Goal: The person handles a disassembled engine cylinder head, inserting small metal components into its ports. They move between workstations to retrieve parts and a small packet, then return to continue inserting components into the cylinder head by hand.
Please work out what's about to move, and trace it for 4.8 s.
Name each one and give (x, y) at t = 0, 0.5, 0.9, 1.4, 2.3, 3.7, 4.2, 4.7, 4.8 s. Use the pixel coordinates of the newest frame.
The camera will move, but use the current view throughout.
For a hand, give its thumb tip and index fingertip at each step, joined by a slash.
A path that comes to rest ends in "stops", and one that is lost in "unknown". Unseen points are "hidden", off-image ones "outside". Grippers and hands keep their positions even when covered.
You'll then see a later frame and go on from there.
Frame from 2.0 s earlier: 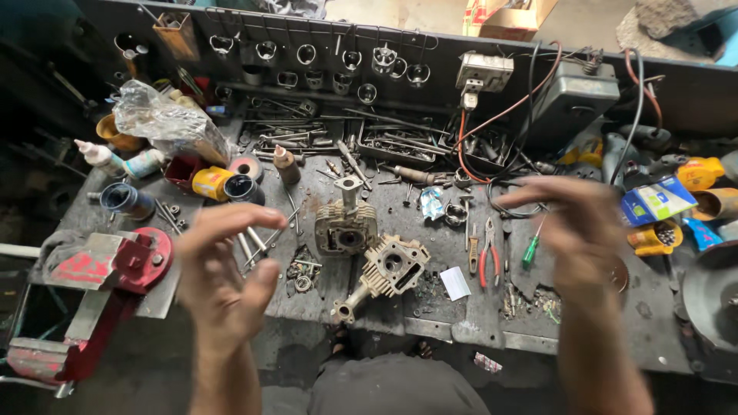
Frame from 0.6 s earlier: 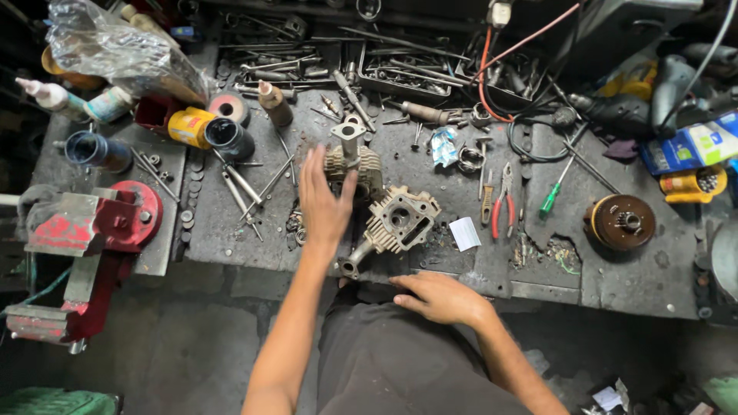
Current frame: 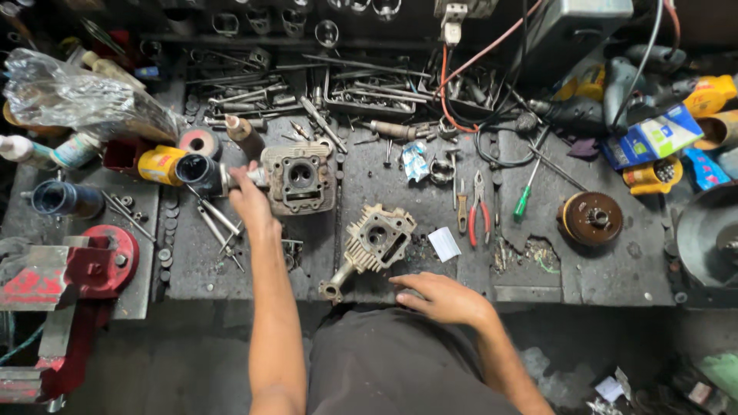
grimy brown cylinder head with intake pipe: (297, 179) (313, 181) stops
small wooden-handled scraper blade: (462, 210) (462, 210) (462, 210) (460, 194) (485, 210) (408, 225) (405, 213) (406, 223) (404, 219)
left hand: (233, 166)/(255, 159) (271, 177)/(274, 172) (263, 218)/(237, 206) (338, 231)/(340, 229) (350, 260)/(350, 256) (378, 264)/(341, 228) stops
right hand: (401, 302)/(394, 282) (388, 273)/(376, 255) (395, 284)/(389, 274) (446, 210)/(458, 211) (489, 197)/(484, 195) (398, 236)/(398, 228) stops

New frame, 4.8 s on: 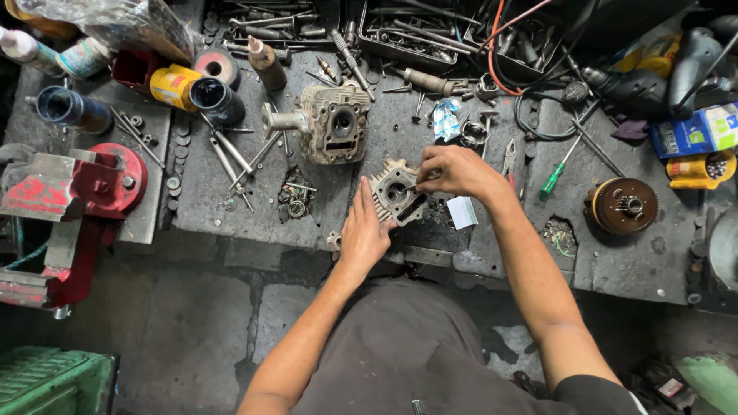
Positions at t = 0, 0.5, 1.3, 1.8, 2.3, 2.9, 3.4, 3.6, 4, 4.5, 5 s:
light finned cylinder head with intake pipe: (398, 194) (398, 193) (399, 192) (405, 191) (405, 190) (405, 201) (403, 199) (403, 199) (407, 199) (414, 210) (430, 217)
small wooden-handled scraper blade: (427, 179) (427, 182) (433, 192) (455, 139) (438, 161) (440, 203) (432, 212) (432, 203) (440, 215) (475, 224) (460, 223)
left hand: (395, 223)/(360, 178) (395, 223)/(360, 178) (396, 222)/(361, 177) (389, 219)/(369, 167) (389, 221)/(371, 167) (418, 234)/(363, 194) (413, 237)/(361, 194) (400, 231)/(366, 191) (411, 163)/(411, 146) (411, 161)/(415, 158) (402, 202)/(405, 192)
right hand: (422, 195)/(421, 185) (423, 198)/(421, 189) (427, 200)/(427, 192) (436, 141)/(438, 134) (429, 175)/(432, 167) (429, 206)/(431, 197) (420, 216)/(423, 209) (422, 212)/(425, 206) (428, 213)/(433, 208) (458, 220)/(465, 213) (449, 231)/(454, 221)

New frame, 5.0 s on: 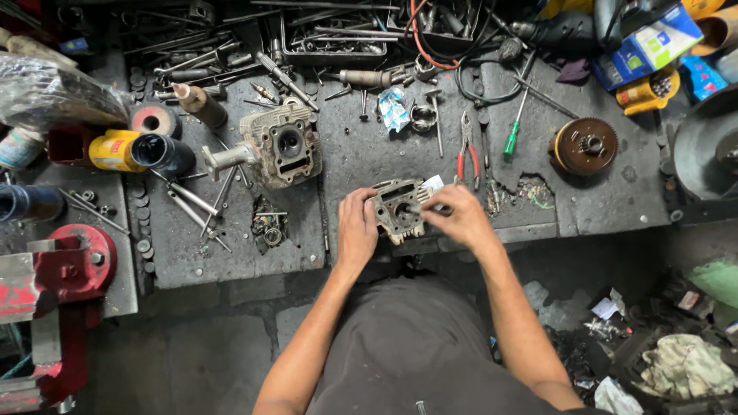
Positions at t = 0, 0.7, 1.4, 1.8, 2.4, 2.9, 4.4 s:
light finned cylinder head with intake pipe: (402, 210) (400, 209) (404, 209) (408, 214) (370, 199) stops
small wooden-handled scraper blade: (429, 210) (434, 214) (455, 194) (461, 193) (400, 213) (399, 211) (424, 177)
left hand: (370, 204)/(371, 193) (371, 205)/(371, 193) (395, 194)/(384, 173) (402, 193)/(394, 184) (358, 189)/(345, 172) (350, 184)/(349, 171) (350, 185)/(349, 172)
right hand: (424, 218)/(426, 208) (429, 211)/(431, 202) (441, 192)/(447, 183) (447, 191)/(450, 186) (396, 220)/(396, 209) (390, 210)/(391, 202) (416, 176)/(420, 168)

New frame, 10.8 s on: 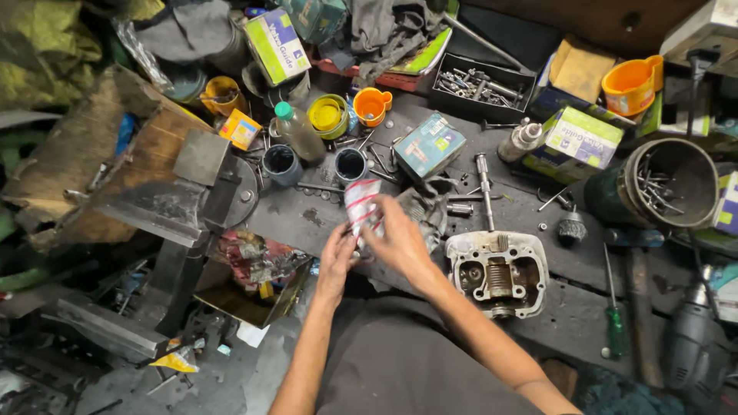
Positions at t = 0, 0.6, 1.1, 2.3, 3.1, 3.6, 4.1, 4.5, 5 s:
small white packet with red stripes: (363, 207) (334, 230) (336, 249) (294, 256) hidden hidden hidden hidden hidden
small crumpled gray rag: (426, 212) (426, 212) (426, 212) (416, 212) (352, 260) (353, 240) (360, 235) stops
teal cardboard box: (428, 148) (428, 148) (428, 148) (428, 148) (428, 148) (428, 148) (436, 147) (483, 142) (486, 141)
left hand: (352, 238)/(356, 227) (341, 239)/(346, 239) (341, 256)/(345, 255) (291, 256)/(292, 235) (335, 255)/(350, 247) (333, 257)/(345, 243) (351, 263)/(357, 248) (349, 257)/(355, 243) (342, 194)/(323, 156)
right hand: (366, 228)/(374, 202) (378, 197)/(383, 185) (344, 245)/(340, 231) (451, 190)/(449, 195) (347, 272)/(350, 265) (387, 210)/(409, 177) (426, 178)/(471, 130) (470, 170)/(515, 137) (620, 216)/(624, 206)

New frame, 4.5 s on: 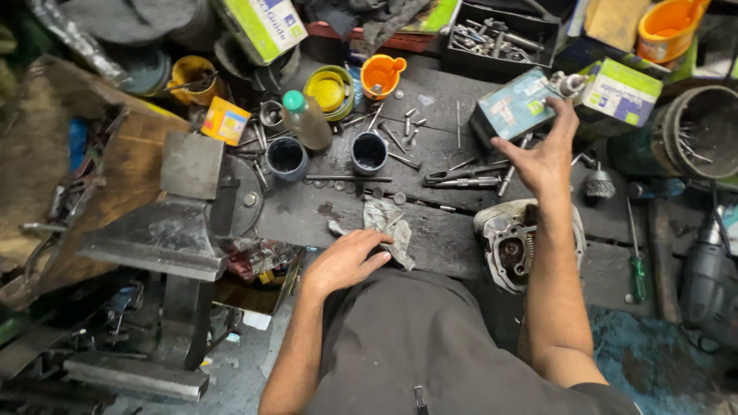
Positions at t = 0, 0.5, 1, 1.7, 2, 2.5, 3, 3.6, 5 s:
dark blue plastic cup: (368, 152) (368, 152) (362, 155) (331, 153) (347, 157) stops
left hand: (387, 256)/(388, 238) (368, 187)/(341, 147) (380, 169)/(352, 131) (359, 168)/(314, 128) (366, 171)/(337, 133) (386, 200)/(382, 179) (405, 245)/(418, 225) (447, 239)/(449, 218) (316, 353)/(312, 351)
right hand: (500, 141)/(553, 102) (678, 183)/(680, 171) (670, 218)/(671, 199) (617, 192)/(620, 173) (609, 206)/(624, 189) (474, 235)/(467, 207) (428, 252)/(432, 226) (470, 243)/(474, 232) (320, 366)/(318, 347)

